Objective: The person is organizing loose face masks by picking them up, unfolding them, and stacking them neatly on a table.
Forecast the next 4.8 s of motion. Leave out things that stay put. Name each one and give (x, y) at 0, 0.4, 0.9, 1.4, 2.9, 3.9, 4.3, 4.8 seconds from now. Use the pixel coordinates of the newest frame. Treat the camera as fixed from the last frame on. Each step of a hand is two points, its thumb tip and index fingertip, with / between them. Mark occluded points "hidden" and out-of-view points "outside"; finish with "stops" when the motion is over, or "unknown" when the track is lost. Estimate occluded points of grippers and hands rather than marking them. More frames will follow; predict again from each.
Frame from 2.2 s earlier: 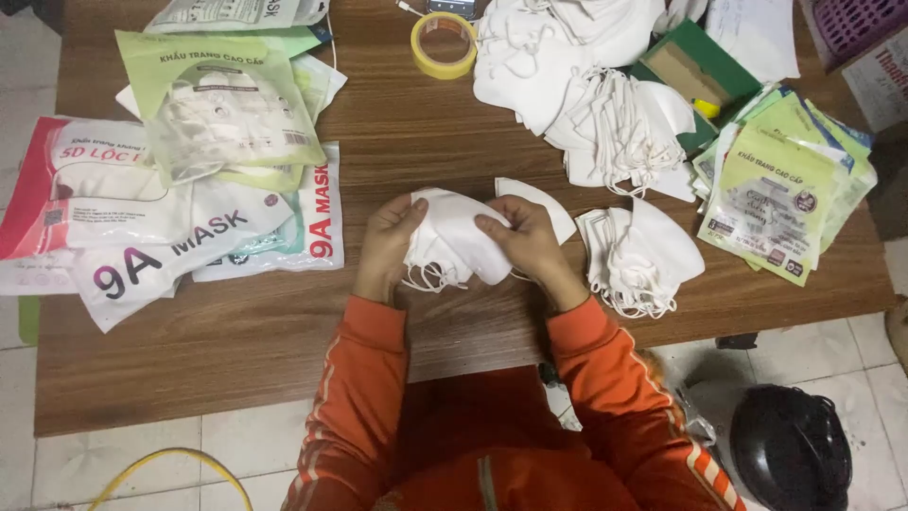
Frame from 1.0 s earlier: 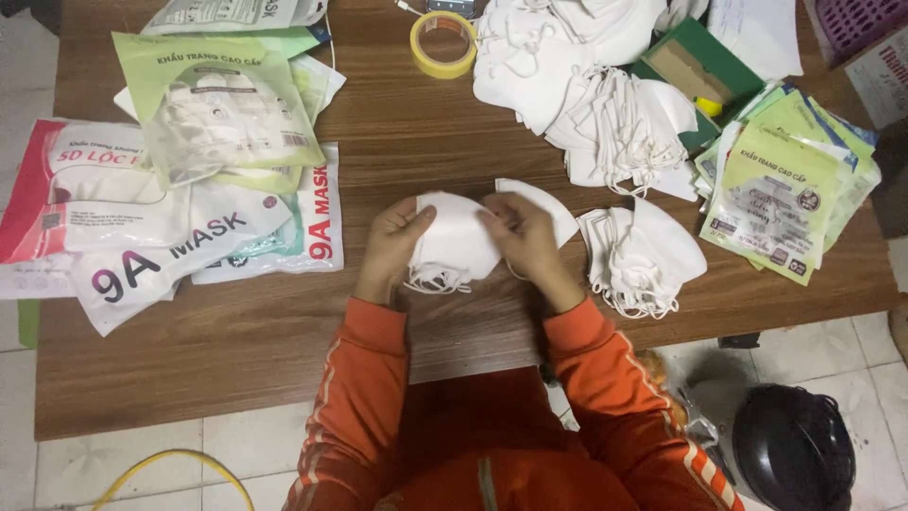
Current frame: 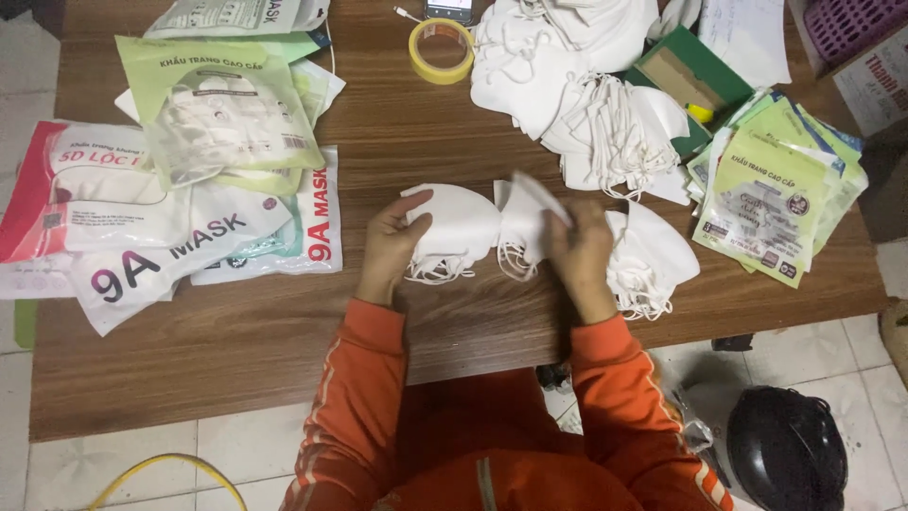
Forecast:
white face mask: (539, 203) (485, 236) (458, 235) (458, 236) (458, 234) hidden hidden hidden
white face mask: (516, 223) (516, 223) (516, 223) (520, 211) (519, 218) (484, 237) (456, 236) (483, 229)
left hand: (429, 216)/(424, 191) (427, 205)/(432, 196) (425, 205)/(430, 208) stops
right hand: (549, 215)/(559, 207) (501, 222)/(509, 204) (522, 205)/(531, 190) (526, 227)/(540, 204) (521, 208)/(528, 196) (494, 235)/(506, 198) (462, 246)/(475, 216) (539, 222)/(553, 201)

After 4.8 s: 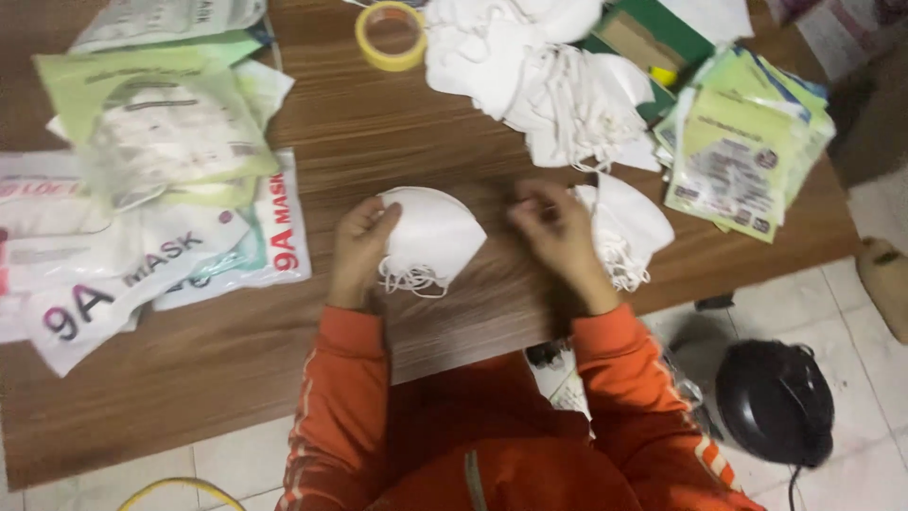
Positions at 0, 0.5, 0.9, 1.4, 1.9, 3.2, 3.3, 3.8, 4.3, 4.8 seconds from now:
stack of white face masks: (428, 238) (441, 239) (450, 243) (441, 248) (443, 246) (425, 248) (427, 247) (436, 248) stops
white face mask: (434, 231) (447, 233) (456, 236) hidden hidden hidden hidden hidden hidden hidden
white face mask: (631, 220) (620, 219) (615, 206) (449, 243) (448, 240) hidden hidden hidden hidden hidden
white face mask: hidden hidden hidden (609, 229) (601, 230) (472, 245) (454, 242) (439, 243) stops
left hand: (395, 207)/(397, 203) (408, 204)/(405, 187) (423, 224)/(424, 208) (415, 212)/(421, 213) stops
right hand: (507, 212)/(519, 189) (609, 209)/(637, 187) (631, 195)/(641, 183) (453, 224)/(463, 208) (607, 205)/(628, 190) (485, 226)/(499, 206) (467, 225)/(479, 211) (460, 234)/(471, 206) (591, 229)/(618, 212) (597, 228)/(621, 215)

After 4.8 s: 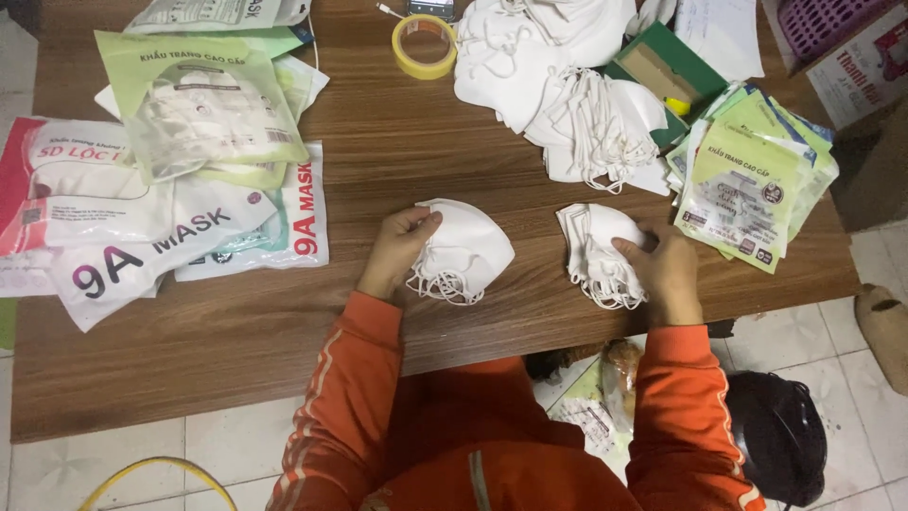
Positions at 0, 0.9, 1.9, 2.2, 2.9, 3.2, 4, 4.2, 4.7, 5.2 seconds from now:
white face mask: (614, 244) (518, 247) (471, 243) (470, 243) (471, 244) (470, 244) hidden hidden hidden hidden
white face mask: hidden (612, 246) (612, 246) (616, 246) (615, 247) (612, 248) (556, 241) (481, 247) (470, 244) (474, 246)
white face mask: hidden hidden hidden hidden hidden hidden hidden (627, 247) (627, 247) (607, 247)
right hand: (614, 243)/(637, 233) (527, 236)/(543, 211) (614, 220)/(633, 208) (605, 249)/(637, 228) (621, 246)/(650, 232) (618, 248)/(637, 230) (574, 230)/(595, 211) (489, 240)/(503, 216) (532, 222)/(543, 205) (598, 245)/(625, 229)

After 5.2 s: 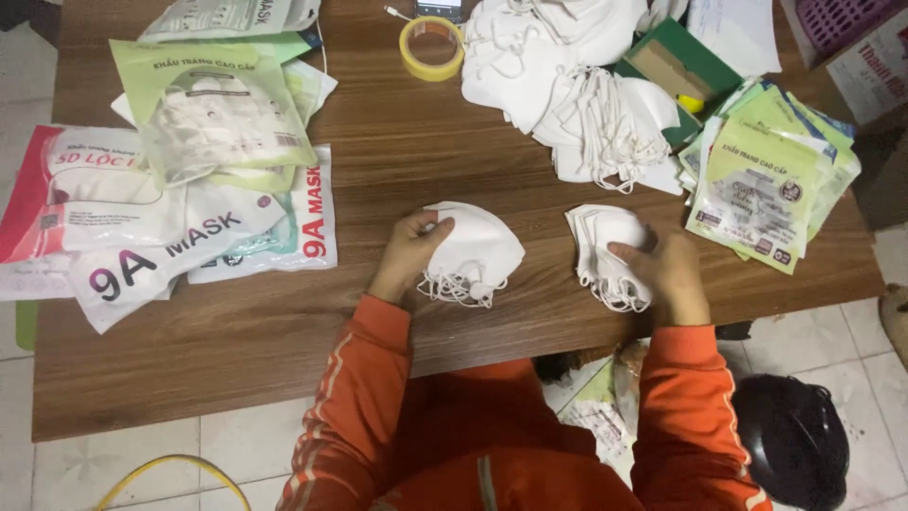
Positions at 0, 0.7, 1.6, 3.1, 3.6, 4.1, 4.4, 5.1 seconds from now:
stack of white face masks: (471, 251) (471, 249) (470, 249) (469, 249) (460, 256) (458, 253) (446, 247) (469, 265)
white face mask: (614, 246) (611, 243) (612, 243) (556, 268) (474, 247) (473, 240) (499, 247) (432, 216)
left hand: (452, 219)/(450, 223) (450, 215)/(449, 221) (450, 216)/(451, 220) (446, 214)/(451, 219) (436, 211)/(449, 219) (438, 210)/(450, 223) (436, 208)/(450, 216) (381, 198)/(389, 186)
right hand: (605, 244)/(633, 228) (610, 249)/(638, 227) (618, 251)/(643, 230) (564, 243)/(577, 213) (482, 219)/(492, 206) (487, 213)/(495, 206) (510, 216)/(520, 202) (501, 220)/(507, 203)

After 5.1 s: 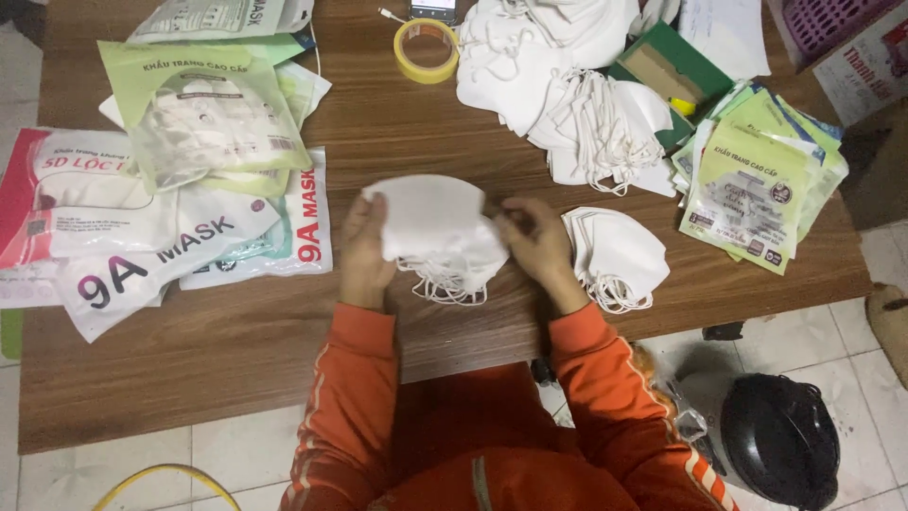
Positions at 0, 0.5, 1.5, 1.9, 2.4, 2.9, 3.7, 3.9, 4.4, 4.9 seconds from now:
stack of white face masks: (465, 267) (464, 251) (543, 192) stops
white face mask: (428, 219) (395, 210) (447, 231) (449, 245) (454, 244) (454, 247) (449, 253) (451, 251) (453, 246) (455, 245)
white face mask: hidden hidden (557, 184) (462, 241) (461, 238) (459, 239) hidden hidden hidden hidden
white face mask: hidden hidden hidden (555, 180) (555, 180) (552, 182) (458, 243) stops
left hand: (377, 199)/(385, 187) (358, 194)/(369, 183) (412, 202)/(422, 199) (421, 207)/(430, 205) (426, 206)/(434, 206) (426, 209)/(432, 207) (427, 211)/(437, 212) (434, 215)/(437, 213) (427, 211)/(432, 209) (428, 212)/(433, 208)
right hand: (498, 222)/(504, 205) (464, 257)/(478, 215) (579, 182)/(574, 161) (484, 225)/(484, 217) (558, 193)/(577, 170) (559, 204)/(572, 179) (474, 238)/(482, 229) (474, 237)/(483, 225) (562, 214)/(592, 181) (562, 213)/(597, 171)

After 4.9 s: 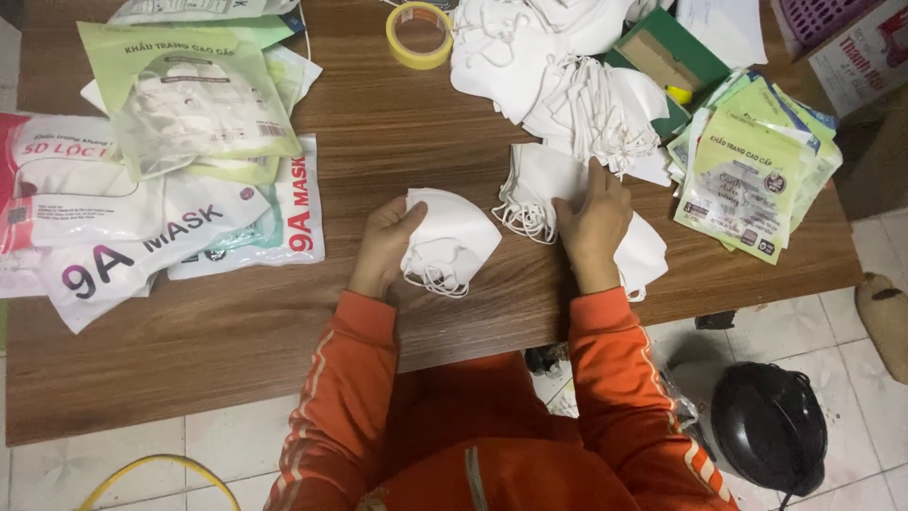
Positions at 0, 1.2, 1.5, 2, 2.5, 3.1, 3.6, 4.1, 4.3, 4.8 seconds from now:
white face mask: (549, 180) (552, 188) (560, 191) (455, 238) (459, 235) (458, 234) hidden hidden hidden hidden
white face mask: hidden hidden hidden (551, 184) (549, 183) (555, 185) (456, 237) stops
right hand: (556, 205)/(592, 162) (568, 212)/(584, 193) (591, 199)/(597, 192) (487, 231)/(490, 223) (562, 204)/(586, 180) (575, 190)/(581, 182) (478, 226)/(486, 215) (552, 192)/(583, 158) (551, 199)/(581, 167) (554, 201)/(581, 165)

